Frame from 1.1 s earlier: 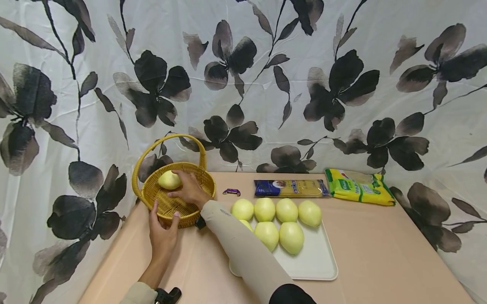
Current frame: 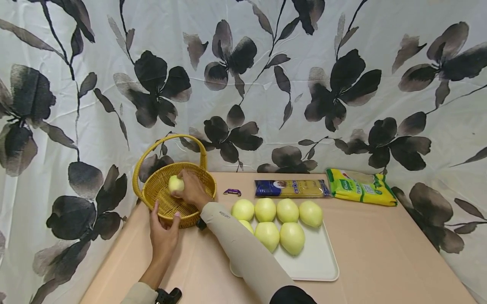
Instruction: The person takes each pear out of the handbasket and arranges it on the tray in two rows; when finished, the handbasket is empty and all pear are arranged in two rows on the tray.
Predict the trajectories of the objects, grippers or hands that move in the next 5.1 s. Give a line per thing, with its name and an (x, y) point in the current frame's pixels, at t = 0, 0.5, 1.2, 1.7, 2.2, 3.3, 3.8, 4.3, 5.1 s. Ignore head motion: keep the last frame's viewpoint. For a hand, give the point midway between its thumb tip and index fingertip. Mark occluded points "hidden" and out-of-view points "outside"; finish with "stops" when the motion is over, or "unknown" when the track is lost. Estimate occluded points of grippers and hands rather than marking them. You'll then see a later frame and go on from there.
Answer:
pale yellow-green pear: (177, 184) (174, 194) (176, 193) (176, 188) (195, 194) (257, 212) (286, 215) (309, 223) (317, 240)
right hand: (172, 185) (167, 192) (168, 189) (168, 183) (188, 191) (253, 208) (284, 209) (307, 218) (313, 235)

